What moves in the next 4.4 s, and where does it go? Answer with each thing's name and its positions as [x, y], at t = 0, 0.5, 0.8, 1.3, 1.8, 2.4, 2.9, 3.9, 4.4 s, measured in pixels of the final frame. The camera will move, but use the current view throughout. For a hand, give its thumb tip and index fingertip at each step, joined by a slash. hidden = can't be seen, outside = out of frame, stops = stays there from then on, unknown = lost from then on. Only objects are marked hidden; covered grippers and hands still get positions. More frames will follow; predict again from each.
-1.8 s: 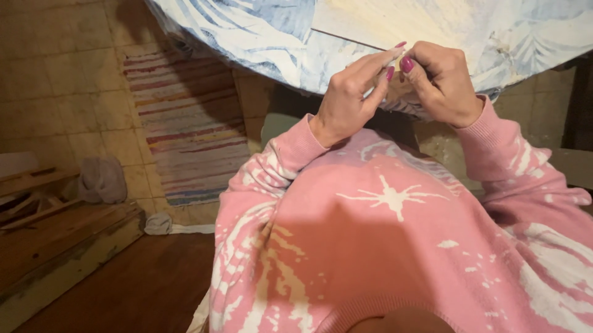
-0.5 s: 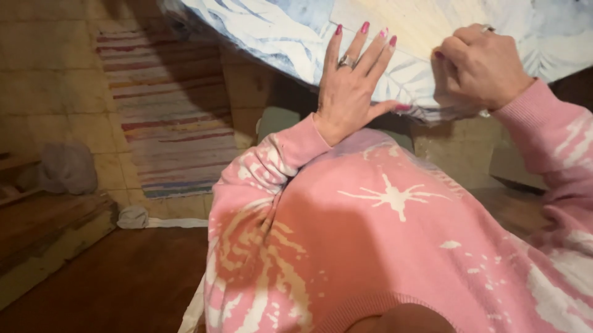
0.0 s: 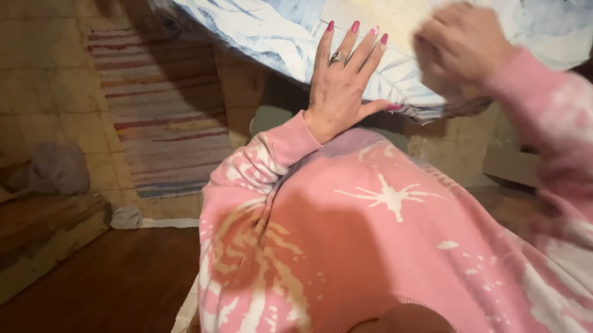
small rectangular yellow tile: hidden hidden hidden [412, 53] hidden hidden hidden [427, 53] [421, 60]
left hand: [388, 107]/[380, 43] [387, 107]/[379, 44] [390, 108]/[383, 42] [396, 77]/[410, 32] [393, 82]/[396, 32] [388, 102]/[384, 41] [389, 106]/[385, 40] [414, 78]/[431, 37] [412, 70]/[424, 41]

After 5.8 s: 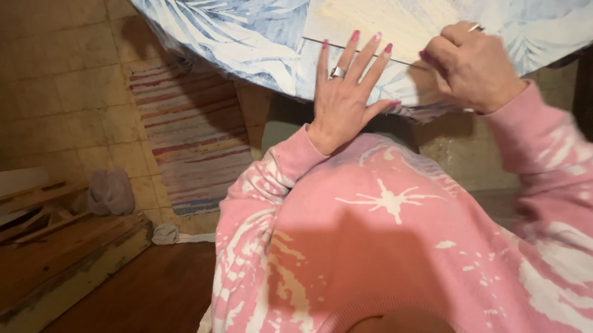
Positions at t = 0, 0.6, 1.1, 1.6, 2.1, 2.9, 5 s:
left hand: [392, 99]/[389, 49] [390, 117]/[380, 59] [392, 120]/[381, 60] [389, 105]/[381, 50] [389, 84]/[405, 52] [391, 83]/[389, 62] [386, 120]/[374, 60]
right hand: [421, 61]/[432, 58] [360, 42]/[362, 34] [362, 37]/[370, 28] [442, 72]/[448, 71] [408, 67]/[414, 70] [411, 63]/[412, 69] [388, 36]/[394, 32]

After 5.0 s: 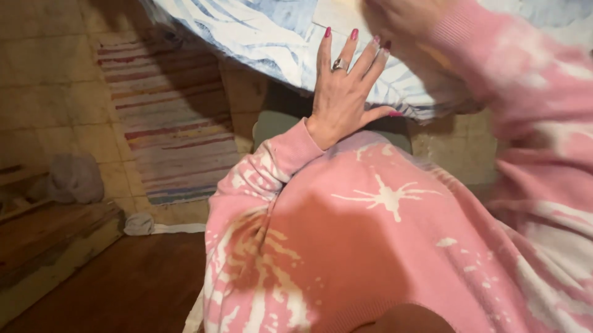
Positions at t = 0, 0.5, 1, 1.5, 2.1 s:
left hand: [391, 113]/[383, 49] [400, 79]/[396, 30] [393, 71]/[400, 42] [394, 55]/[397, 55] [392, 73]/[397, 46]
right hand: [397, 25]/[404, 22] [422, 53]/[423, 61] [409, 49]/[405, 62] [408, 53]/[400, 64] [416, 54]/[404, 64]

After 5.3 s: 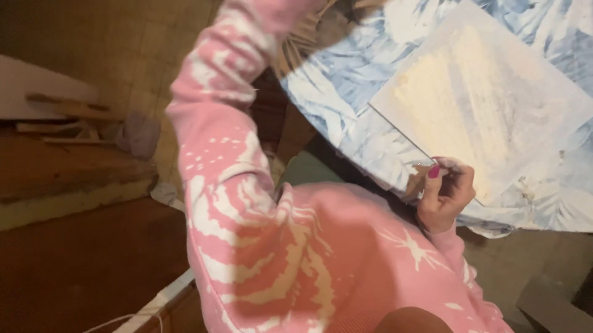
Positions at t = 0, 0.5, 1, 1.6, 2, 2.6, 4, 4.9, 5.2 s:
right hand: [433, 171]/[440, 165] [432, 170]/[436, 166] [432, 174]/[436, 170] [429, 182]/[422, 183] [443, 181]/[435, 187] [447, 180]/[437, 183] [473, 185]/[483, 193] [466, 185]/[473, 189] [437, 118]/[442, 121]

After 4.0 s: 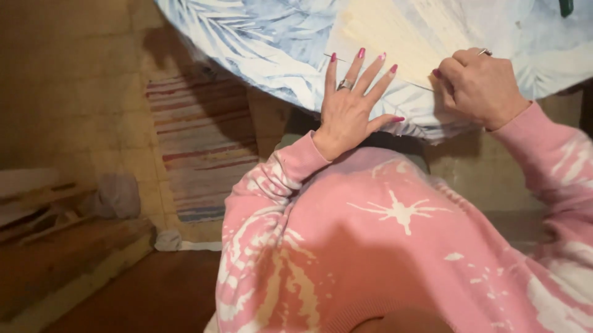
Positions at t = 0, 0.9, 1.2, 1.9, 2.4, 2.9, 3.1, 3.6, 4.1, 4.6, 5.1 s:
small tapered yellow tile: hidden hidden hidden [422, 80] [418, 81] [408, 78] [404, 76] [415, 79] [413, 80] hidden hidden
left hand: [399, 118]/[396, 68] [404, 127]/[396, 69] [400, 128]/[397, 73] [400, 92]/[419, 55] [409, 79]/[413, 55] [410, 68]/[402, 72] [404, 66]/[399, 70] [407, 85]/[403, 84] [401, 95]/[410, 66] [400, 101]/[405, 69] [407, 131]/[403, 78]
right hand: [436, 72]/[448, 76] [430, 76]/[437, 76] [376, 21]/[382, 22] [427, 83]/[430, 88] [417, 80]/[421, 84] [412, 77]/[415, 89] [412, 74]/[413, 85] [424, 63]/[427, 81] [420, 65]/[420, 78] [427, 75]/[429, 80] [404, 44]/[410, 43]

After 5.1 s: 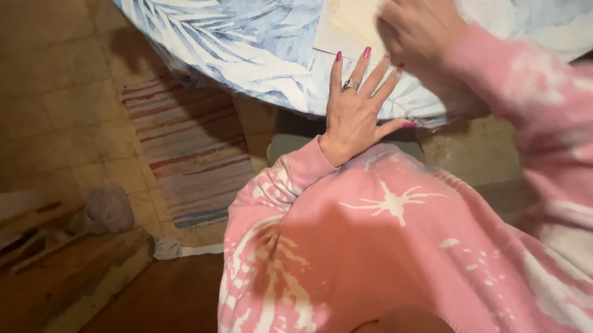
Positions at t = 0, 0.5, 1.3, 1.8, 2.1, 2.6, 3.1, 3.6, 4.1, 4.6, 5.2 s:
small tapered yellow tile: hidden hidden hidden [407, 64] [406, 64] hidden hidden hidden hidden [428, 63] hidden
left hand: [405, 121]/[397, 67] [403, 126]/[395, 64] [410, 116]/[398, 60] [409, 68]/[409, 46] [402, 70]/[410, 50] [407, 103]/[403, 56] [412, 119]/[404, 67] [410, 122]/[404, 66] [405, 127]/[402, 71] [413, 97]/[410, 51] [406, 74]/[401, 59]
right hand: [396, 30]/[402, 28] [436, 66]/[444, 69] [437, 73]/[443, 75] [421, 55]/[417, 71] [419, 52]/[413, 67] [428, 53]/[432, 58] [391, 26]/[396, 20] [445, 55]/[451, 58] [417, 33]/[419, 25] [428, 54]/[431, 70] [413, 63]/[414, 77]

